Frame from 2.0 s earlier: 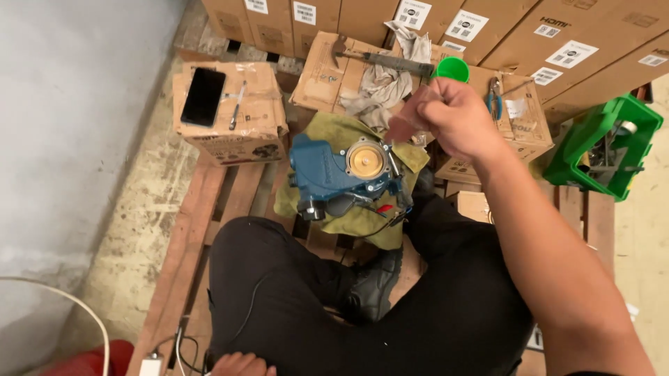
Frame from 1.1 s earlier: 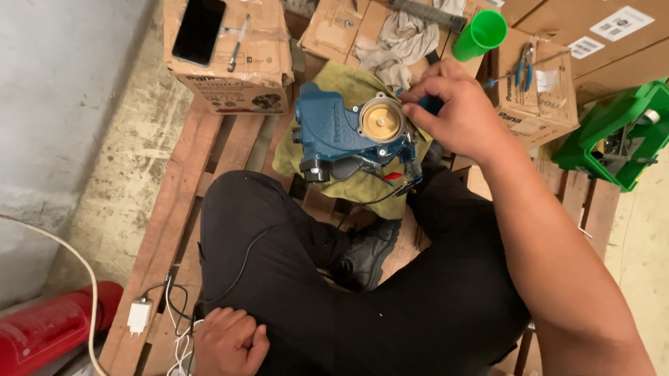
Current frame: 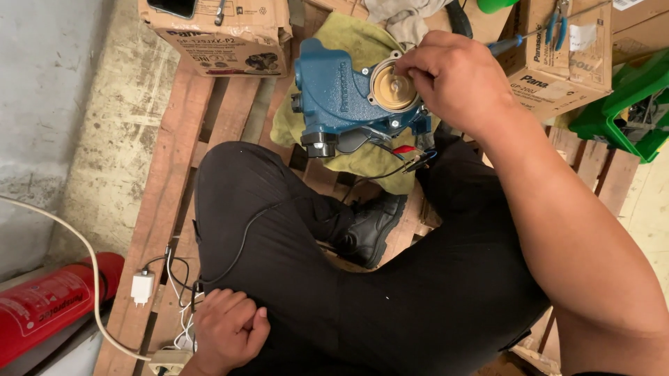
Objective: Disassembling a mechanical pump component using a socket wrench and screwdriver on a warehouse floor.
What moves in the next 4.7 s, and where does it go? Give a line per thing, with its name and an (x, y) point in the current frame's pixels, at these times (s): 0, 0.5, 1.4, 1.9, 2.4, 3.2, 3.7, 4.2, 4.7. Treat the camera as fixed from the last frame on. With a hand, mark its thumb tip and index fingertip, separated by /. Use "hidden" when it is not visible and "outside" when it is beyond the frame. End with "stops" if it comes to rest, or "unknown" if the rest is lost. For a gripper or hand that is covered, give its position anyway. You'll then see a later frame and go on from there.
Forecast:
small reddish-brown sandpaper piece: (403, 75) (404, 67) (420, 107) (426, 143) (424, 119) (424, 60) (405, 66) (402, 66) (400, 64)
left hand: (262, 304)/(242, 330) (261, 305)/(242, 330) (403, 142)/(392, 81) (431, 166)/(405, 105) (416, 148)/(400, 112) (345, 66)/(338, 63) (230, 115)/(235, 117) (244, 114)/(247, 115) (247, 115)/(250, 117)
right hand: (418, 69)/(400, 70) (419, 67)/(405, 61) (445, 130)/(426, 116) (452, 169)/(439, 133) (428, 143)/(431, 102) (423, 63)/(426, 52) (413, 69)/(411, 58) (408, 70)/(408, 62) (411, 69)/(411, 66)

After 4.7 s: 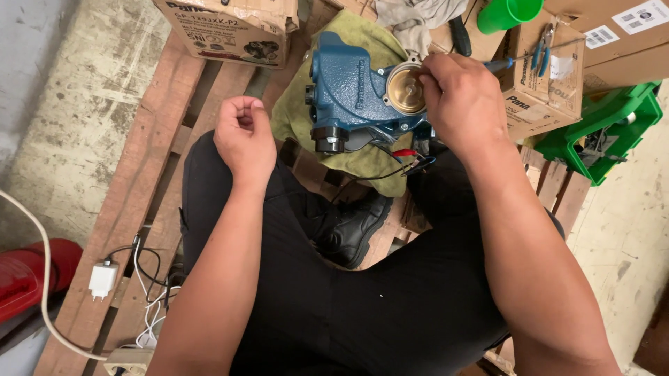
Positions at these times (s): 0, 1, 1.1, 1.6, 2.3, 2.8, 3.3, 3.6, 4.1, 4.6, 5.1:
right hand: (428, 79)/(428, 76) (432, 72)/(417, 64) (431, 72)/(416, 65) (432, 76)/(417, 68) (432, 76)/(417, 67) (432, 77)/(417, 66) (429, 76)/(414, 67) (432, 75)/(417, 66) (430, 77)/(417, 69) stops

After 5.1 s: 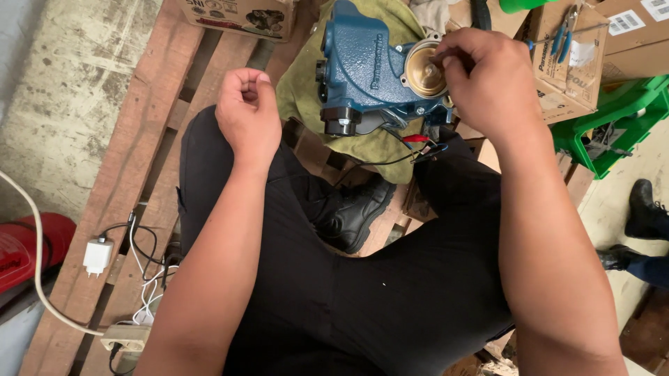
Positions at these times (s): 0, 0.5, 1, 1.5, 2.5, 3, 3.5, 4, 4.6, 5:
small reddish-brown sandpaper piece: (440, 61) (445, 62) (449, 61) (446, 65) (447, 69) (466, 41) (443, 53) stops
right hand: (454, 59)/(438, 52) (454, 60)/(449, 51) (458, 58)/(456, 52) (452, 61)/(452, 59) (458, 71)/(452, 67) (478, 44)/(475, 35) (455, 51)/(442, 40) stops

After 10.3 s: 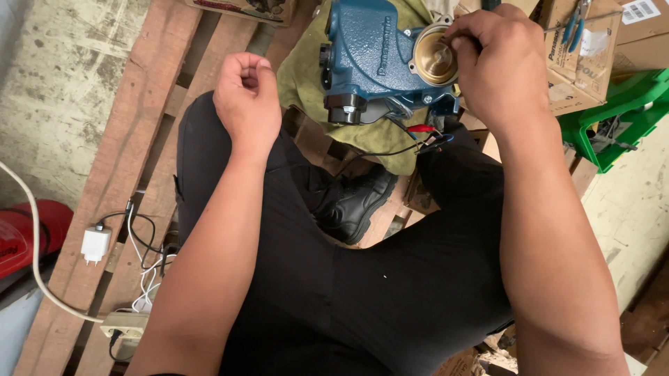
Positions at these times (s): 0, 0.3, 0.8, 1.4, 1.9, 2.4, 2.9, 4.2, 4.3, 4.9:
small reddish-brown sandpaper piece: (450, 40) (449, 40) (446, 39) (448, 43) (447, 45) (453, 46) (456, 47) (468, 44) (468, 43) (455, 54)
right hand: (463, 39)/(449, 31) (463, 38)/(449, 30) (461, 38)/(448, 29) (461, 42)/(448, 35) (464, 43)/(448, 38) (467, 46)/(451, 43) (468, 47)/(464, 32) (478, 33)/(478, 29) (479, 35)/(480, 31) (466, 48)/(453, 49)

